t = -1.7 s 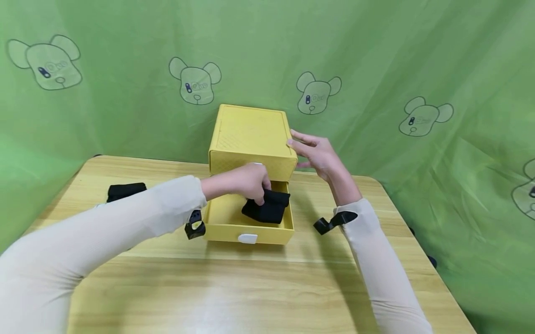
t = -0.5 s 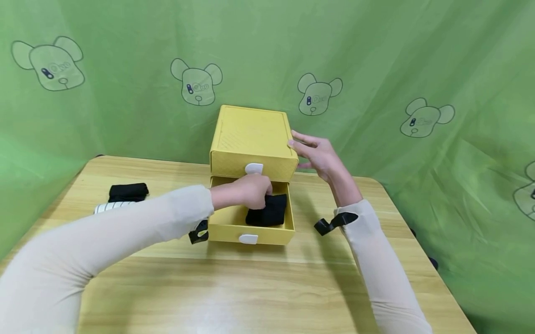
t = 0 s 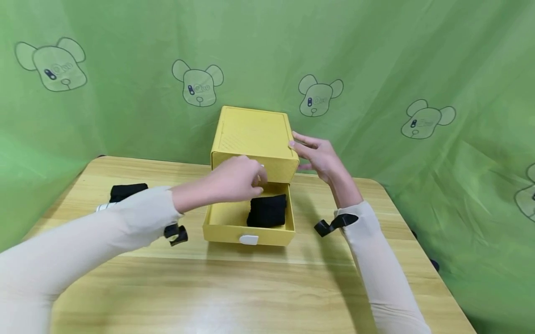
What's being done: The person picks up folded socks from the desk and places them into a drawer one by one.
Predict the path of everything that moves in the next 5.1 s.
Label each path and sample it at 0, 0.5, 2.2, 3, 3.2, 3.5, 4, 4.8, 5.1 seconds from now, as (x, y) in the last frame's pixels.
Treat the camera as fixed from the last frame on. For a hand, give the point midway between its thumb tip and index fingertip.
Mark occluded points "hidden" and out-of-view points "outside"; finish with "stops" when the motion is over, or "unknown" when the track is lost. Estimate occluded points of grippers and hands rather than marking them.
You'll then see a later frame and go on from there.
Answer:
folded black socks: (128, 192) (128, 192) (129, 193) (133, 191) (134, 189) (133, 186) (137, 167) (201, 184) (219, 195)
left hand: (276, 186) (212, 155) (138, 189) (146, 188) (148, 184) (148, 181) (154, 163) (215, 177) (233, 189)

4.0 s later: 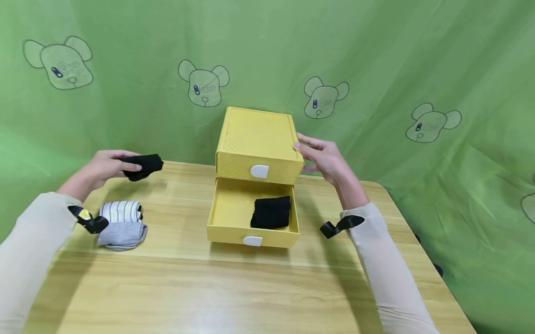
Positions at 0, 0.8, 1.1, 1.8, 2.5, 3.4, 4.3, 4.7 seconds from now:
folded black socks: (142, 166) (207, 184) (225, 196) (238, 208) (236, 212) stops
left hand: (159, 162) (220, 178) (238, 190) (252, 203) (248, 209) (273, 215) (268, 246) (270, 244)

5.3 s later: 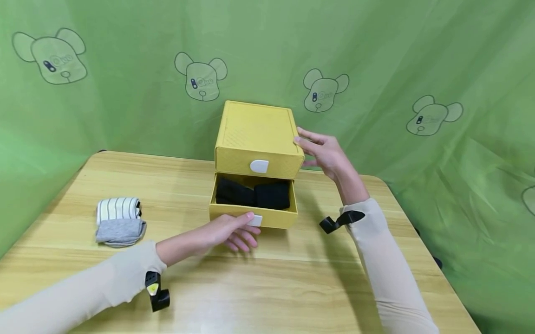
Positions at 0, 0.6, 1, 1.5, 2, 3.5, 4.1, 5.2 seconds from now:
yellow drawer with white handle: (253, 216) (253, 197) (253, 189) stops
yellow drawer with white handle: hidden (256, 207) (256, 207) (256, 207) (256, 207) (251, 218) (248, 241) (248, 249)
left hand: (269, 222) (270, 203) (269, 195) (269, 192) (258, 210) (262, 224) (259, 247) (216, 209)

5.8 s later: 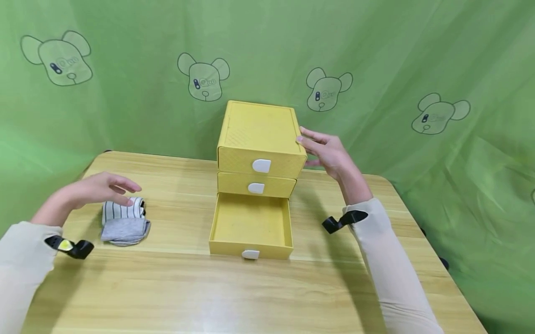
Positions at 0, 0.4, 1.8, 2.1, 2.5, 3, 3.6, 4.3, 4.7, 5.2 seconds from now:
folded white striped socks: (124, 209) (125, 208) (192, 195) (217, 203) (236, 211) (259, 218) (271, 222) (271, 228) stops
left hand: (153, 195) (141, 203) (205, 187) (230, 195) (251, 202) (275, 210) (285, 214) (285, 220) (285, 220) (283, 214)

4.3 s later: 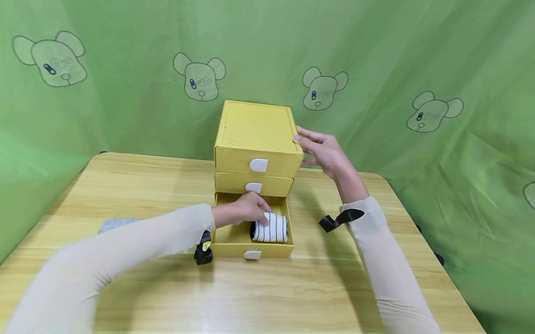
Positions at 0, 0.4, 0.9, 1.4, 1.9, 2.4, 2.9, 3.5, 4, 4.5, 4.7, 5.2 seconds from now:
folded gray socks: (117, 225) (117, 225) (117, 225) (117, 225) (117, 225) (118, 235) (121, 235) (160, 219) (214, 207) (239, 203) (240, 208) (232, 220)
left hand: (283, 219) (283, 219) (281, 213) (216, 183) (155, 206) (143, 226) (147, 228) (185, 212) (231, 201) (257, 202) (259, 205) (254, 215)

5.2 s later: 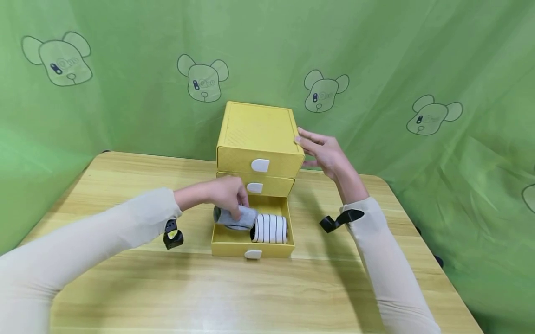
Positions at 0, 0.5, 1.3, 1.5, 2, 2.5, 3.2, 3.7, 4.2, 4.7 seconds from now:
left hand: (255, 215) (252, 223) (252, 223) (254, 223) (254, 223) (254, 224) (266, 220) (258, 249) (261, 254) (262, 253)

